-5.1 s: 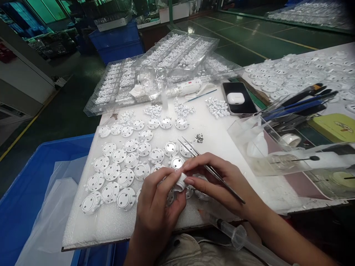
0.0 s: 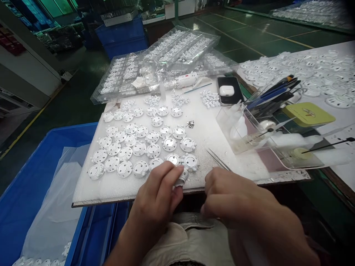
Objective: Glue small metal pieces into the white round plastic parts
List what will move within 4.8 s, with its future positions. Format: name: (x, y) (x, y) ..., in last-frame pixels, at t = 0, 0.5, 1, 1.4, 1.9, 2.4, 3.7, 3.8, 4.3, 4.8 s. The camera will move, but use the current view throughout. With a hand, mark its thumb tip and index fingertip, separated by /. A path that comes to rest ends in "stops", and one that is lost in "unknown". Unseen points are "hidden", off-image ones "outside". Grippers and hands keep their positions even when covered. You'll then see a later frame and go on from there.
metal tweezers: (220, 161) (220, 161) (220, 161) (234, 156) (196, 96) (188, 112) (192, 95) (196, 96) (195, 92) (175, 91)
glue syringe with orange tip: hidden (214, 197) (207, 195) stops
white round plastic part: (181, 176) (160, 169) (164, 162) (170, 159) (170, 159) (169, 154) (167, 152) (167, 151) (168, 150) (170, 150)
left hand: (174, 182)/(183, 167) (161, 172)/(160, 157) (163, 165)/(162, 150) (167, 162)/(166, 148) (165, 160)/(163, 148) (165, 154)/(164, 148) (164, 155)/(163, 142) (165, 155)/(163, 141) (166, 154)/(165, 140) (166, 154)/(169, 141)
right hand: (227, 214)/(207, 225) (245, 219)/(185, 185) unknown

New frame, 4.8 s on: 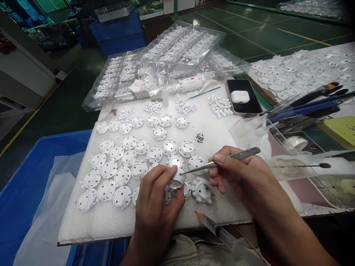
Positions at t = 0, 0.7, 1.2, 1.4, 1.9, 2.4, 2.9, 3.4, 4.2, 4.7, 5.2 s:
metal tweezers: (221, 162) (238, 169) (268, 171) (270, 179) (241, 192) (238, 208) (233, 214) (236, 221) (218, 202) (211, 208) (300, 201)
white round plastic part: (177, 179) (176, 179) (175, 179) (175, 179) (174, 180) (173, 180) (172, 180) (172, 180) (176, 185) (176, 185) (126, 142)
left hand: (172, 182)/(176, 168) (174, 181)/(174, 168) (173, 181)/(173, 169) (173, 182)/(172, 169) (174, 181)/(172, 169) (173, 182)/(171, 169) (172, 183)/(169, 170) (174, 184)/(168, 173) (180, 190)/(173, 177) (179, 189)/(174, 177) (136, 150)/(124, 132)
right hand: (214, 156)/(217, 168) (225, 164)/(227, 168) (284, 166)/(268, 166) (265, 179)/(258, 172) (219, 188)/(223, 184) (216, 200)/(219, 192) (213, 205)/(215, 200) (217, 210)/(221, 200) (216, 214)/(190, 196) (206, 217)/(186, 199) (256, 184)/(250, 177)

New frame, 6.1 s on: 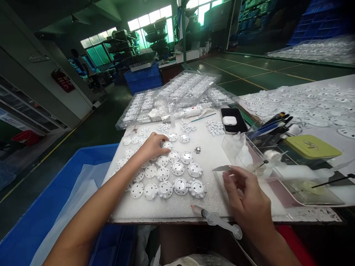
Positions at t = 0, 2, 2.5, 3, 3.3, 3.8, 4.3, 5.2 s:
metal tweezers: (226, 169) (222, 170) (222, 170) (222, 170) (222, 170) (222, 168) (230, 175) (245, 189)
glue syringe with orange tip: (215, 219) hidden (300, 215) (251, 218) (232, 219) (210, 221) stops
white round plastic part: hidden (194, 206) (194, 205) (188, 196) (162, 178) (180, 184) (181, 190) (182, 189)
left hand: (171, 150)/(169, 141) (194, 212)/(198, 194) (193, 211)/(197, 194) (185, 201)/(188, 187) (165, 185)/(162, 171) (181, 191)/(177, 174) (183, 197)/(177, 178) (184, 196)/(179, 178)

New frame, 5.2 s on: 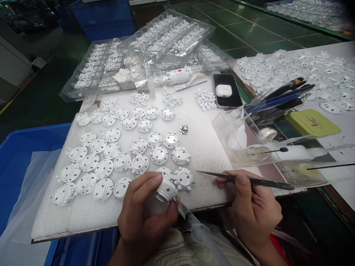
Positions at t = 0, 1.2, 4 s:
metal tweezers: (245, 180) (227, 181) (232, 172)
white round plastic part: (166, 191) (172, 185) (75, 137)
left hand: (168, 192)/(160, 177) (173, 186)/(173, 174) (93, 144)/(94, 132)
right hand: (235, 176)/(225, 172) (235, 174)/(220, 175) (222, 153)/(231, 151)

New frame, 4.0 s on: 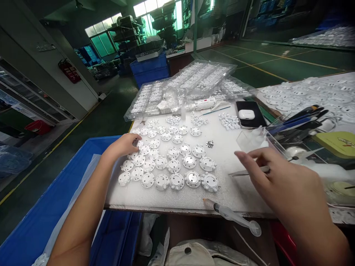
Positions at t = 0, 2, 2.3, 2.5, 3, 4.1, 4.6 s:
metal tweezers: (250, 172) (250, 173) (250, 173) (250, 173) (250, 173) (219, 160) (218, 160)
glue syringe with orange tip: (230, 215) hidden hidden hidden (238, 225) stops
white round plastic part: hidden (211, 215) (210, 211) (206, 207) (186, 187) (189, 179) (189, 179)
left hand: (141, 149)/(142, 142) (205, 220)/(214, 202) (205, 217)/(213, 200) (201, 213)/(208, 195) (185, 193)/(186, 177) (187, 187)/(184, 171) (187, 186)/(186, 170)

